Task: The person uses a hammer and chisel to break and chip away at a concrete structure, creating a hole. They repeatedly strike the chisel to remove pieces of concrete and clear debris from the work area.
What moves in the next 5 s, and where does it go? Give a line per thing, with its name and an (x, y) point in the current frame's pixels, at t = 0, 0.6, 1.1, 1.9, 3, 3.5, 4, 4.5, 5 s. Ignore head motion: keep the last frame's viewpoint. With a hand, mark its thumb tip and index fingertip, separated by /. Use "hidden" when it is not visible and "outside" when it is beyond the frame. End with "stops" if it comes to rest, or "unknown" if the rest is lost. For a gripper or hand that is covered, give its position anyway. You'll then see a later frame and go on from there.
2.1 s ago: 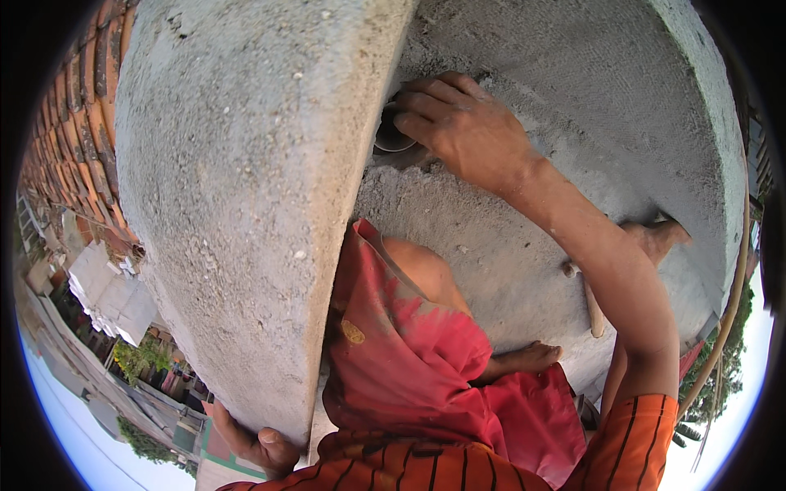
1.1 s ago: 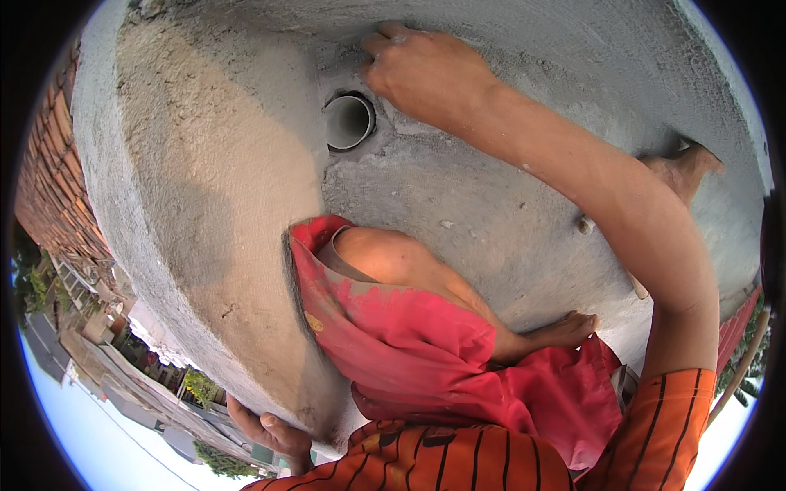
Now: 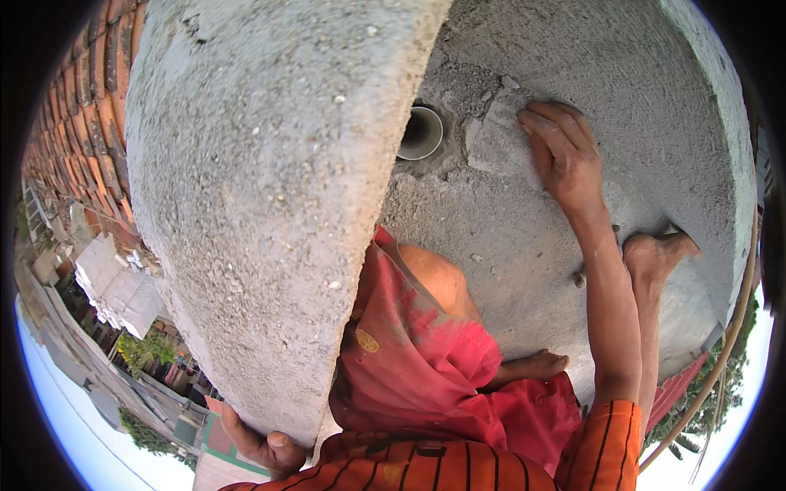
left hand: (273, 438)/(225, 389) (269, 441)/(225, 386) (261, 436)/(218, 383) (257, 434)/(224, 386) (260, 437)/(220, 386) stops
right hand: (531, 132)/(524, 116) (514, 143)/(515, 125) stops

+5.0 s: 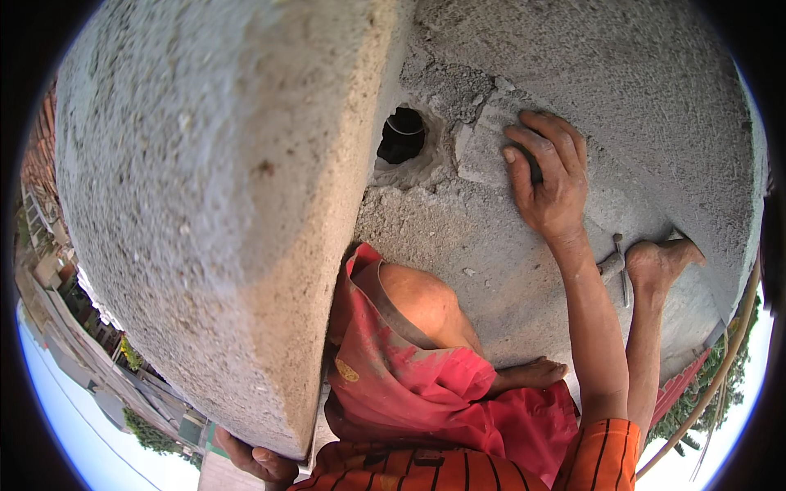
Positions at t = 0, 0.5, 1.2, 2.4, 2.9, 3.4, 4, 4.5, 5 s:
ball-peen hammer with wooden handle: (609, 266) (609, 266) (609, 266) (609, 266) (601, 288) (671, 399) (635, 402) (644, 387) (671, 406)
thin steel chisel: (623, 270) (623, 270) (623, 270) (623, 270) (623, 270) (623, 270) (627, 269) (631, 268) (600, 242)
right hand: (510, 149)/(513, 131) (511, 149)/(514, 131) (497, 150)/(505, 134) (509, 149)/(516, 126) (589, 275)/(607, 263) (670, 378)/(674, 353) (646, 388)/(639, 384) (657, 370)/(649, 363) (646, 384)/(641, 370)

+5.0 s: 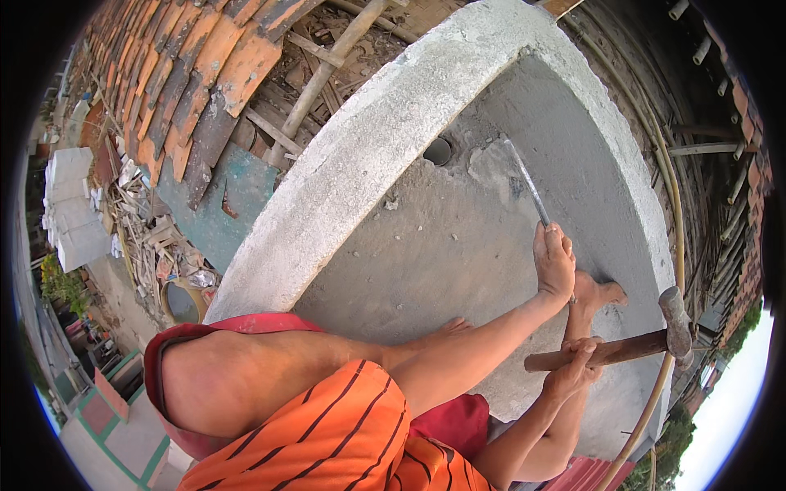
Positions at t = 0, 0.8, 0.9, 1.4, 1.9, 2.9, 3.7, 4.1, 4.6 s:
ball-peen hammer with wooden handle: (620, 350) (541, 296) (533, 293) (518, 287) (530, 300) (513, 275) (513, 277) (526, 299) (528, 313)
thin steel chisel: (542, 211) (495, 198) (492, 194) (495, 182) (492, 173) (496, 169) (492, 157) (489, 173) (489, 178)
left hand: (555, 225)/(560, 238) (499, 197)/(503, 197) (501, 195)/(503, 194) (497, 179)/(501, 181) (490, 166)/(493, 167) (486, 159)/(500, 163) (478, 148)/(491, 152) (482, 160)/(494, 167) (480, 159)/(489, 163)
right hand: (591, 338)/(583, 342) (518, 307)/(502, 310) (516, 303)/(497, 307) (493, 295)/(479, 299) (483, 292)/(481, 296) (462, 279)/(471, 282) (463, 281)/(472, 283) (467, 291)/(478, 294) (466, 295)/(476, 300)

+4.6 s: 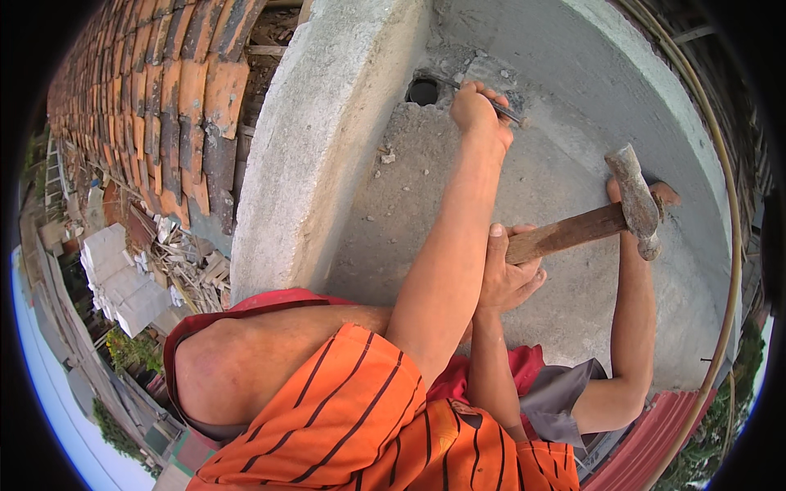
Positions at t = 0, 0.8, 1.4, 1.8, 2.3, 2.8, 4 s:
ball-peen hammer with wooden handle: (567, 233) (578, 248) (575, 241) (541, 191) (601, 233) (609, 247) (540, 202)
thin steel chisel: (481, 99) (473, 90) (475, 88) (471, 83) (482, 82) (481, 79) (455, 88)
right hand: (493, 229)/(509, 233) (503, 229)/(515, 237) (507, 232)/(516, 240) (491, 216)/(505, 219) (533, 244)/(548, 244) (537, 246)/(552, 246) (513, 241)/(526, 233)

